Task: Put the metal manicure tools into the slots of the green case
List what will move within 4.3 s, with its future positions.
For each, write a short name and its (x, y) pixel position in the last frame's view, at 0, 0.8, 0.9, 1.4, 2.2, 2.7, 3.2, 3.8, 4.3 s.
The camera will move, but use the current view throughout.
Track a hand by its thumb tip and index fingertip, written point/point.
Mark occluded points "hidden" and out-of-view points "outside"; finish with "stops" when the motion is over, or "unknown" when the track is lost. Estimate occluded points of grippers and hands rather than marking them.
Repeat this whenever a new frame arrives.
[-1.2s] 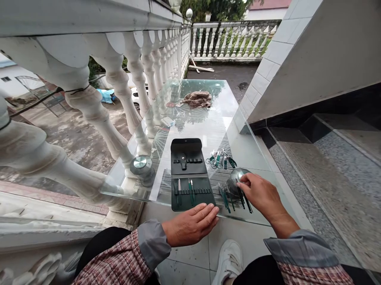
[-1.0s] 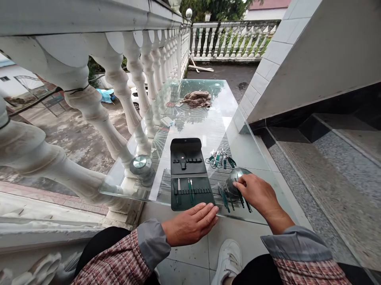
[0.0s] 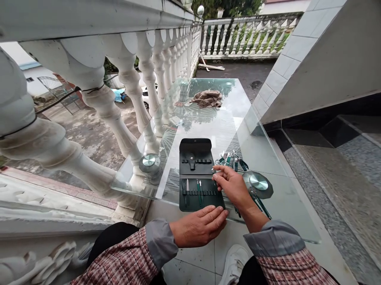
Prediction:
green-handled manicure tool with flat steel tip: (215, 179) (206, 183) (206, 184) (206, 189) stops
left hand: (216, 232)/(227, 223) (214, 232)/(224, 222) (214, 232)/(224, 222) (214, 232)/(225, 221) (220, 244)/(232, 234) (220, 237)/(231, 228) (216, 236)/(228, 228) (220, 234)/(228, 223) (223, 236)/(231, 224)
right hand: (214, 174)/(213, 169) (206, 174)/(204, 174) (207, 175)/(205, 177) (206, 182)/(203, 184) (270, 192)/(270, 191) (252, 191)/(252, 193) (276, 188)/(272, 188) (244, 188)/(245, 192) (241, 192)/(240, 192)

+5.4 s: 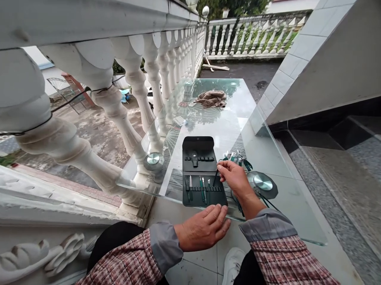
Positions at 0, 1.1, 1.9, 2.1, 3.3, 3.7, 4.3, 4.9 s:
green-handled manicure tool with small steel blade: (215, 177) (212, 186) stops
right hand: (216, 165)/(217, 166) (214, 177)/(213, 178) (218, 182)/(212, 178) (215, 183)/(209, 181) (218, 193)/(216, 191) (243, 178)/(242, 176) (245, 187)/(243, 186) (285, 195)/(281, 191)

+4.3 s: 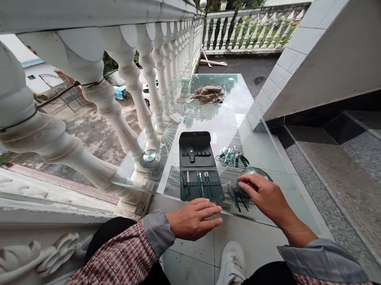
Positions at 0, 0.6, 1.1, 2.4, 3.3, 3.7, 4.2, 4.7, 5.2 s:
slim green manicure pick: (269, 201) (269, 201) (264, 199) (256, 198) (235, 191) (226, 177) (222, 172) (218, 168) (216, 174)
left hand: (212, 229)/(220, 222) (213, 231)/(223, 222) (219, 223)/(229, 214) (220, 227)/(227, 217) (221, 226)/(227, 216) (218, 225)/(227, 215) stops
right hand: (241, 183)/(239, 182) (280, 190)/(276, 186) (260, 196)/(262, 201) (255, 192)/(254, 196) (230, 181)/(226, 170) (226, 178)/(221, 167) (220, 169)/(219, 161) (216, 168)/(214, 162) (221, 169)/(213, 166)

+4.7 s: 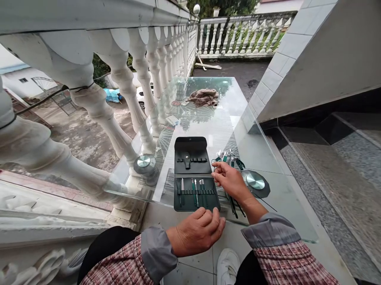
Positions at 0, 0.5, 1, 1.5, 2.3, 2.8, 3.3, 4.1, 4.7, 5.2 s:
slim green manicure pick: (214, 173) (212, 179) (213, 183) (213, 188) stops
slim green manicure tool with steel tip: (242, 211) (242, 211) (242, 211) (242, 211) (242, 211) (242, 211) (242, 211) (242, 211) (251, 210) (259, 217)
right hand: (212, 173)/(210, 167) (217, 174)/(210, 170) (216, 176)/(213, 177) (214, 179)/(212, 180) (223, 177)/(219, 173) (263, 192)/(264, 197) (260, 191)/(259, 197) (243, 193)/(244, 197) (260, 206)/(252, 209) (257, 219)/(254, 211)

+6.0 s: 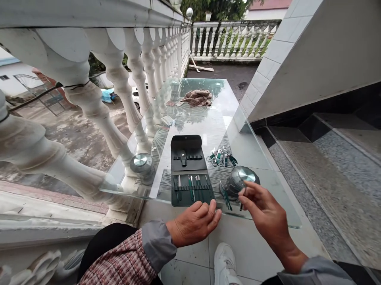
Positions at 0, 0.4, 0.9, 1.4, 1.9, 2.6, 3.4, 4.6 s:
slim green manicure tool with steel tip: (243, 198) (215, 179) (207, 171) (205, 175) (205, 180) (204, 184) stops
green-handled steel cuticle tool: (251, 196) (251, 196) (251, 196) (251, 196) hidden hidden (244, 193) (233, 214)
right hand: (241, 197)/(242, 185) (213, 171)/(214, 164) (204, 167)/(205, 163) (206, 166)/(203, 164) (205, 170)/(201, 172) (216, 169)/(209, 164) (242, 188)/(243, 193) (241, 217)/(235, 210)

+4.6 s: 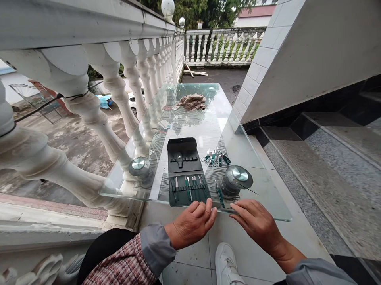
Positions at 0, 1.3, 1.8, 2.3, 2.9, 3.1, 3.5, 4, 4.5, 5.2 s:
green-handled steel cuticle tool: (227, 211) (204, 170) (202, 171) (202, 173) (200, 175) (199, 177) (198, 181) stops
right hand: (235, 214)/(229, 206) (201, 165)/(204, 157) (200, 164)/(203, 157) (202, 165)/(202, 163) (199, 167)/(196, 164) (198, 169)/(195, 168) (199, 172)/(194, 176) (202, 173)/(196, 176) (238, 169)/(236, 170) (242, 183)/(243, 188)

